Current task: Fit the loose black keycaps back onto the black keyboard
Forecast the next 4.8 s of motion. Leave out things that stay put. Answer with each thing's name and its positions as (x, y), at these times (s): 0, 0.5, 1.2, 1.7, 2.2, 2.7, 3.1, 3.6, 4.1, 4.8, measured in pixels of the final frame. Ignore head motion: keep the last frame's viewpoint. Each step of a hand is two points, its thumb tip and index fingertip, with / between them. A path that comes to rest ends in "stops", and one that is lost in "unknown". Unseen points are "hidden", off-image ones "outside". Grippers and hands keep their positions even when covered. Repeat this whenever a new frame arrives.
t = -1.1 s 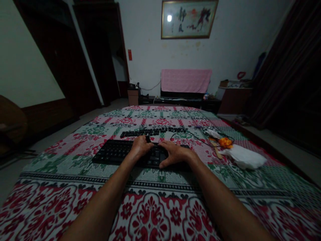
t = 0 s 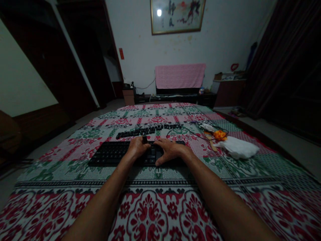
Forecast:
black keycap puller: (145, 140) (146, 140) (142, 138) (143, 138) (143, 138) (137, 133) (140, 133) (141, 130) (134, 129) (132, 129)
black keycap: hidden hidden hidden hidden hidden hidden (147, 142) (154, 138) (156, 133) (156, 131)
left hand: (149, 145)/(148, 144) (150, 146)/(149, 145) (147, 139)/(145, 141) (147, 139)/(145, 142) (146, 140)/(144, 143) (143, 135)/(141, 139) (146, 135)/(146, 138) (148, 130)/(146, 131) (140, 128)/(139, 130) (139, 128)/(139, 130)
right hand: (157, 167)/(154, 144) (157, 167)/(154, 144) (158, 166)/(153, 144) (158, 166)/(154, 144) (158, 166)/(154, 144) (157, 167)/(154, 144) (151, 146)/(147, 143) (154, 141)/(152, 138) (157, 135)/(156, 134) (158, 132)/(157, 132)

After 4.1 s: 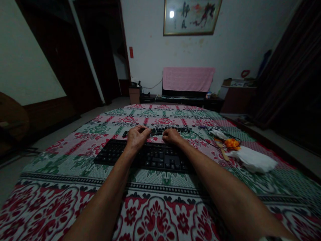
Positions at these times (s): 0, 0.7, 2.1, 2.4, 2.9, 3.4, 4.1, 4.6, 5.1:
black keycap puller: (143, 129) (142, 129) (162, 138) (155, 139) (156, 142) (157, 140) (155, 140) (156, 139) (160, 140)
left hand: (151, 129)/(149, 130) (149, 129)/(148, 130) (164, 143)/(165, 142) (160, 143)/(160, 140) (160, 148)/(161, 146) (160, 146)/(160, 143) (162, 144)/(157, 147) (162, 142)/(157, 146) (166, 144)/(163, 146)
right hand: (165, 137)/(163, 136) (165, 134)/(164, 134) (165, 142)/(162, 135) (173, 144)/(170, 140) (174, 148)/(172, 147) stops

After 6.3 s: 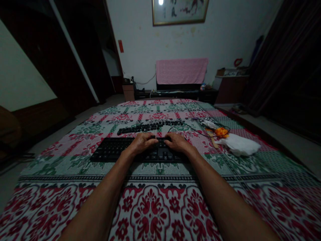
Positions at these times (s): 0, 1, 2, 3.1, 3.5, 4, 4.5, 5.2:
black keycap puller: (152, 137) (150, 135) (150, 135) (155, 136) (146, 133) (135, 130) stops
black keycap: hidden hidden hidden hidden hidden hidden (151, 140) (158, 132)
left hand: (157, 141)/(155, 144) (154, 137)/(153, 140) (155, 137)/(152, 137) (155, 137)/(153, 139) (153, 132)/(152, 134) (142, 129)/(142, 131) stops
right hand: (166, 141)/(165, 139) (158, 163)/(154, 139) (157, 164)/(155, 140) (159, 165)/(157, 140) (160, 166)/(158, 140) (157, 145)/(155, 138) (153, 145)/(152, 142) (161, 132)/(158, 132)

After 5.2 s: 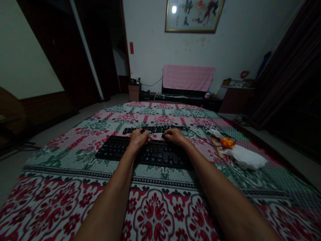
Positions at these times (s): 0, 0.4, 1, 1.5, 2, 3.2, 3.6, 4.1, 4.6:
black keycap puller: (142, 131) (142, 131) (143, 132) (144, 131) (145, 131) (145, 132) (146, 131) (158, 136) (159, 138)
black keycap: (164, 135) (168, 131) (165, 134) (167, 135) (169, 131) stops
left hand: (149, 131)/(149, 134) (149, 131)/(149, 134) (150, 132)/(150, 134) (150, 132)/(150, 135) (151, 132)/(150, 135) (151, 132)/(150, 135) (152, 132)/(152, 136) (164, 140)/(163, 139) (165, 144)/(164, 141)
right hand: (167, 136)/(164, 135) (171, 134)/(167, 132) (165, 138)/(165, 136) (167, 140)/(168, 136) (169, 135)/(168, 131) (169, 134)/(167, 130) (171, 134)/(169, 130) (179, 141)/(177, 144) (181, 139)/(179, 145)

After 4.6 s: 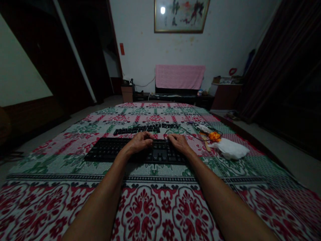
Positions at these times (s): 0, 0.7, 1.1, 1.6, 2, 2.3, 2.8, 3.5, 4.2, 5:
black keycap puller: (147, 137) (148, 136) (151, 137) (152, 137) (150, 137) (146, 136) (144, 133) (145, 129) (139, 129) (139, 129)
black keycap: hidden hidden hidden hidden hidden hidden (151, 142) (158, 136) (162, 129) (162, 129)
left hand: (154, 142)/(153, 139) (153, 138)/(151, 139) (156, 139)/(155, 140) (154, 139)/(153, 140) (152, 139)/(152, 143) (150, 139)/(150, 141) (150, 136)/(150, 138) (152, 129)/(150, 129) (146, 128)/(145, 129) (146, 128)/(146, 129)
right hand: (169, 136)/(168, 142) (166, 138)/(164, 142) (166, 138)/(164, 142) (165, 139)/(163, 142) (160, 145)/(162, 142) (157, 165)/(156, 142) (153, 145)/(152, 144) (161, 138)/(158, 137) (162, 130)/(162, 130) (163, 130)/(163, 131)

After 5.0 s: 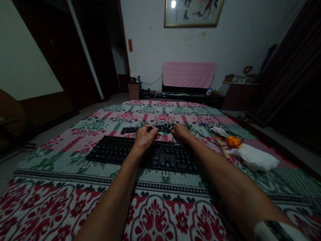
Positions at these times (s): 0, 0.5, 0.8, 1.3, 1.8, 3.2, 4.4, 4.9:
black keycap puller: (150, 129) (149, 129) (149, 129) (150, 130) (147, 132) (158, 137) (165, 140) (156, 137)
left hand: (158, 129)/(157, 130) (157, 128)/(156, 130) (157, 129)/(155, 131) (157, 132)/(155, 133) (153, 134)/(152, 133) (164, 142)/(163, 142) (166, 143)/(165, 142) (160, 142)/(160, 142)
right hand: (173, 131)/(173, 132) (173, 131)/(174, 132) (175, 131)/(173, 131) (181, 142)/(178, 142) (182, 141)/(179, 145) (182, 140)/(178, 144) (168, 172)/(164, 150) (169, 176)/(165, 143)

